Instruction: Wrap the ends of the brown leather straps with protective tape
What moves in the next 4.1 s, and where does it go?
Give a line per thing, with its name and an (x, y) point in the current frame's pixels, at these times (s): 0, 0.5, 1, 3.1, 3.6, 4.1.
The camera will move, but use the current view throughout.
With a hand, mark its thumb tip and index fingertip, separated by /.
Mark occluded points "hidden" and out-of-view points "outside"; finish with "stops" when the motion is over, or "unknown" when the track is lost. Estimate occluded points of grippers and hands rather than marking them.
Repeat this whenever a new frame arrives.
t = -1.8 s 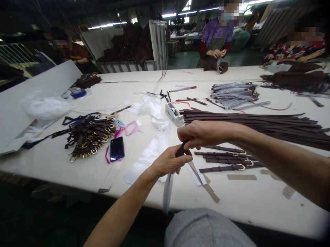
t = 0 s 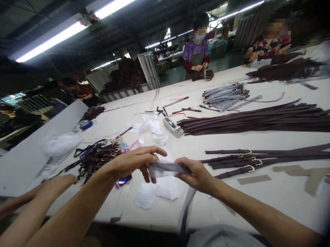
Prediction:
brown leather strap: (169, 168) (177, 154) (185, 141) hidden (155, 162) (179, 180)
translucent protective sleeve: (169, 169) (177, 155) (202, 145) hidden (155, 162) (179, 180)
left hand: (162, 156)/(168, 158) (175, 157)/(181, 171) (165, 134)/(165, 138) unknown
right hand: (176, 177)/(174, 168) (185, 147)/(183, 147) (216, 152)/(202, 135) unknown

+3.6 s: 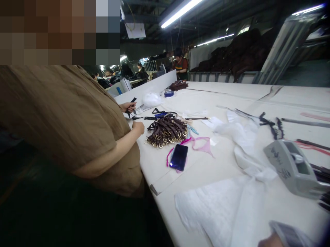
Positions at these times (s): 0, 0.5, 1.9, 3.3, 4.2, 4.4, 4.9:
brown leather strap: (291, 235) outside outside outside outside outside outside
translucent protective sleeve: (291, 235) outside outside outside outside outside outside
left hand: (164, 125)/(153, 134) outside unknown

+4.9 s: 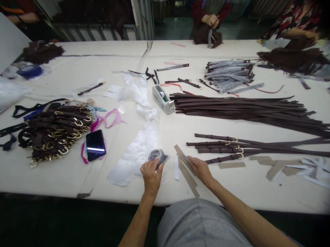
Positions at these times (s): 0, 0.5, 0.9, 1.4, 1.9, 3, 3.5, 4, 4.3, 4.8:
brown leather strap: (157, 157) (156, 159) (154, 161) (150, 166) (147, 167) (169, 161) (165, 158) (175, 157) stops
translucent protective sleeve: (157, 157) (156, 159) (154, 161) (150, 166) (147, 167) (169, 161) (165, 158) (175, 157) stops
white paper strip: (176, 168) (177, 174) (176, 175) (175, 177) (178, 161) (172, 164) (170, 165) (178, 161) stops
left hand: (162, 165)/(160, 160) (160, 168)/(157, 163) (158, 169)/(156, 165) (154, 172)/(152, 168) (151, 173)/(149, 169) (168, 167)/(170, 163) (170, 165)/(169, 160) (180, 165)/(182, 163) (177, 164)/(179, 158) (176, 161)/(177, 156)
right hand: (190, 161)/(187, 159) (179, 170)/(174, 165) (180, 175)/(179, 174) (179, 176)/(173, 173) (177, 160)/(176, 162) (171, 166)/(172, 169) (178, 174)/(170, 172) (184, 169)/(179, 168) (182, 165)/(178, 163) (180, 163)/(177, 161)

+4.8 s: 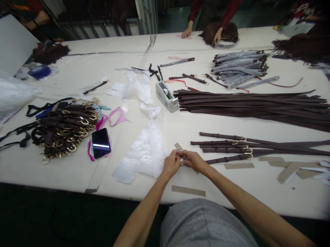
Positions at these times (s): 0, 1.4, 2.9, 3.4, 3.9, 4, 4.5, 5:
brown leather strap: (179, 155) (177, 155) (172, 143) (168, 143) (168, 144) (168, 140) (177, 135) (179, 136)
translucent protective sleeve: (179, 155) (177, 155) (172, 143) (168, 143) (168, 144) (168, 140) (177, 135) (179, 136)
white paper strip: (181, 161) hidden (175, 148) (172, 147) (172, 147) (172, 144) (181, 141) (184, 143)
left hand: (179, 160)/(180, 155) (179, 160)/(180, 160) (172, 153)/(176, 149) (171, 152)/(173, 149) (170, 150)/(173, 147) (172, 149)/(174, 147) (181, 148)/(183, 143) (183, 150)/(187, 143)

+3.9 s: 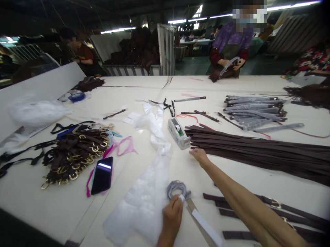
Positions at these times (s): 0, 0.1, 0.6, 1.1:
brown leather strap: (177, 191) (178, 186) (191, 191) (194, 196)
translucent protective sleeve: (177, 191) (178, 186) (191, 191) (194, 196)
white paper strip: (181, 198) (182, 192) (196, 201) (201, 209)
left hand: (179, 201)/(183, 197) (181, 201)/(184, 197) (195, 209)/(198, 205) (199, 219)/(204, 211)

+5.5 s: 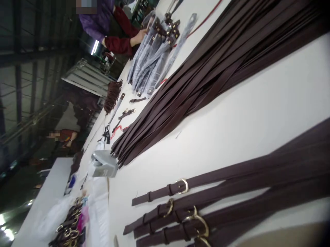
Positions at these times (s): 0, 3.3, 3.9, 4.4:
grey tape dispenser: (105, 164) (91, 186) (80, 213) (73, 225)

